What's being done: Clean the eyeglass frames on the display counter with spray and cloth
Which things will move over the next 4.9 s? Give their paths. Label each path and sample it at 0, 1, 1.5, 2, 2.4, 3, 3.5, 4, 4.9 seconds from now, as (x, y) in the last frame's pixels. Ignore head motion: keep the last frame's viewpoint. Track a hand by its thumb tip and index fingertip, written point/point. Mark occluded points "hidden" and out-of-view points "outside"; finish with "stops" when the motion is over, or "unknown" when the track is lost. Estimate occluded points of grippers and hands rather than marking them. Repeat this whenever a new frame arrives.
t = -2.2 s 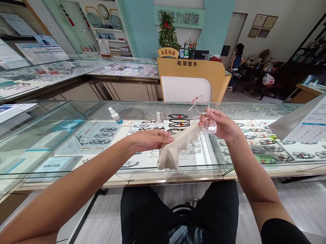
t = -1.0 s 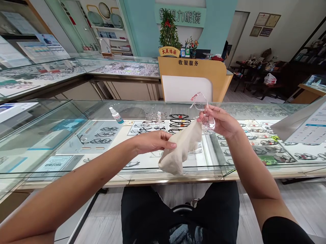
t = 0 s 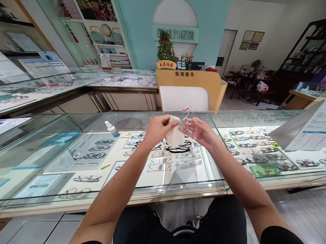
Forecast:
cream cleaning cloth: (169, 142) (168, 127) (168, 127) (169, 126) (178, 124) (178, 124) (183, 123) (184, 127) (182, 125)
clear pink eyeglasses: (188, 121) (180, 130) (178, 130) (180, 131) (185, 126) (184, 124) (179, 127) (176, 128) (178, 129)
right hand: (192, 119)/(192, 123) (182, 132)/(186, 136) (177, 134)/(181, 137) (181, 131)/(184, 135) (182, 129)/(185, 133) (180, 130)/(182, 134) (181, 131)/(179, 134) (179, 133)/(176, 132) (181, 131)/(180, 134)

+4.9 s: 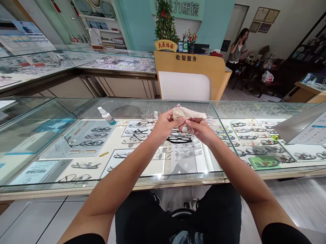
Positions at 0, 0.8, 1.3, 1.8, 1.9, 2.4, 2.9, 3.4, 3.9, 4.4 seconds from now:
cream cleaning cloth: (185, 114) (187, 113) (185, 111) (193, 96) (192, 93) (186, 90) (187, 90) (193, 85) (186, 90) (188, 87)
clear pink eyeglasses: (181, 119) (183, 119) (186, 118) (197, 66) (192, 66) (184, 67) (183, 70) (194, 63) (187, 64) (188, 66)
left hand: (189, 118)/(183, 120) (190, 119)/(183, 118) (179, 104)/(182, 111) (193, 73)/(191, 91) (192, 70)/(190, 90) (190, 73)/(186, 91) (197, 89)/(192, 89) (204, 93)/(200, 84) (190, 75)/(190, 82) (197, 92)/(193, 89)
right hand: (184, 121)/(182, 124) (185, 120)/(183, 122) (191, 116)/(188, 120) (201, 62)/(197, 71) (195, 62)/(192, 71) (187, 67)/(188, 78) (186, 68)/(188, 80) (196, 61)/(193, 73) (186, 65)/(187, 80) (189, 64)/(189, 76)

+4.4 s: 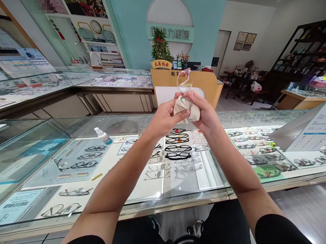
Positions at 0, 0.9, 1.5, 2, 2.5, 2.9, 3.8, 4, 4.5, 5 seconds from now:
cream cleaning cloth: (185, 108) (167, 101) (166, 110) (166, 111) (161, 110) (148, 103) (141, 103) (141, 102) (145, 99) (147, 101)
clear pink eyeglasses: (184, 91) (206, 83) (193, 105) (193, 106) (191, 102) (181, 92) (177, 84) (175, 85) stops
left hand: (194, 114)/(190, 109) (163, 86)/(166, 94) (190, 117)/(176, 86) (189, 117)/(178, 92) (187, 113)/(173, 88) (176, 101)/(160, 77) (169, 97)/(148, 70) (169, 97)/(151, 76) (169, 96)/(156, 80) (170, 97)/(155, 80)
right hand: (185, 90)/(185, 98) (210, 80)/(204, 89) (193, 100)/(197, 109) (192, 101)/(197, 111) (208, 80)/(198, 95) (227, 76)/(208, 88) (189, 93)/(196, 78) (188, 94)/(192, 84) (188, 94)/(194, 84) (188, 96)/(191, 85)

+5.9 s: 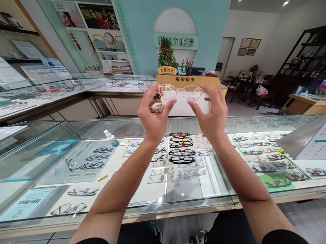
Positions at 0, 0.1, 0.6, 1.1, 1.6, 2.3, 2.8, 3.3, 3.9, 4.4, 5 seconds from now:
cream cleaning cloth: (156, 107) (157, 107) (155, 109) (157, 108) (158, 108) (168, 111) (166, 108) (169, 111) (169, 118) (168, 117) (177, 126)
clear pink eyeglasses: (180, 93) (180, 93) (180, 94) (180, 95) (182, 96) (189, 105) (188, 107) (188, 113) (191, 116) (191, 116) (193, 101)
left hand: (176, 101)/(158, 84) (176, 101)/(158, 84) (168, 106)/(154, 86) (175, 103)/(160, 85) (179, 103)/(163, 85) (189, 112)/(177, 92) (180, 105)/(176, 103) (181, 113)/(174, 113) (186, 116)/(175, 114) (184, 117)/(176, 115) (195, 109)/(190, 112)
right hand: (190, 102)/(196, 85) (190, 102)/(196, 85) (196, 99)/(199, 81) (201, 94)/(195, 83) (207, 91)/(194, 87) (192, 106)/(194, 112) (190, 108)/(192, 114) (192, 113)/(193, 117) (192, 116)/(194, 120) (191, 115)/(194, 119) (192, 104)/(193, 106)

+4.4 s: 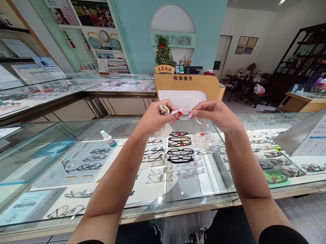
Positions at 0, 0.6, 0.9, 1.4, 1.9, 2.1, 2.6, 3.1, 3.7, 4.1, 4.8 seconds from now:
cream cleaning cloth: (165, 117) (174, 125) (181, 129) (203, 129) hidden hidden hidden (210, 137) (165, 148) (165, 151) (162, 149)
clear pink eyeglasses: (188, 115) (190, 100) (193, 106) (215, 132) (217, 151) (215, 152) (212, 155) stops
clear gray eyeglasses with thin temples: hidden hidden hidden hidden hidden hidden (216, 141) (217, 138) (175, 130) (174, 136) (173, 135)
left hand: (181, 116)/(173, 114) (193, 108)/(188, 111) (197, 110)/(192, 113) (213, 135)/(209, 137) (209, 155)/(208, 156) (209, 154)/(207, 154) (210, 149)/(207, 146) (211, 141)/(209, 141) (177, 131)/(173, 133) (177, 139)/(172, 139) (174, 136)/(172, 138)
right hand: (189, 114)/(191, 118) (190, 103)/(190, 105) (194, 110)/(196, 107) (235, 115)/(246, 128) (227, 123)/(235, 131) (226, 123)/(234, 132) (223, 124)/(232, 132) (242, 115)/(242, 129) (180, 133)/(184, 137) (174, 144)/(179, 144) (191, 127)/(193, 130)

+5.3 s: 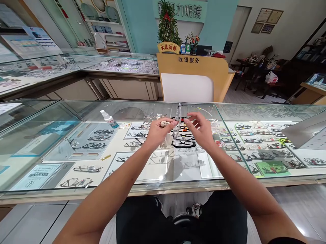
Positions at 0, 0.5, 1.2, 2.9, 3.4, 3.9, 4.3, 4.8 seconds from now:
cream cleaning cloth: (166, 135) (170, 136) (162, 132) (120, 136) (88, 151) (85, 153) stops
clear gray eyeglasses with thin temples: (179, 120) (182, 123) (163, 111) (196, 112) (194, 113) (197, 109) (193, 112) (182, 123)
small spray bottle: (110, 120) (110, 120) (110, 120) (110, 120) (110, 120) (114, 111) (161, 116) (169, 124)
left hand: (179, 123)/(176, 125) (182, 125)/(178, 127) (165, 113)/(163, 116) (129, 119)/(125, 119) (100, 124)/(92, 125) (124, 112)/(120, 109) (149, 92)/(161, 117) (171, 112)/(173, 127)
right hand: (185, 119)/(187, 117) (182, 120)/(186, 123) (186, 122)/(189, 123) (188, 121)/(184, 116) (187, 122)/(184, 118) (191, 119)/(187, 117) (189, 120)/(183, 120) (179, 131)/(173, 134)

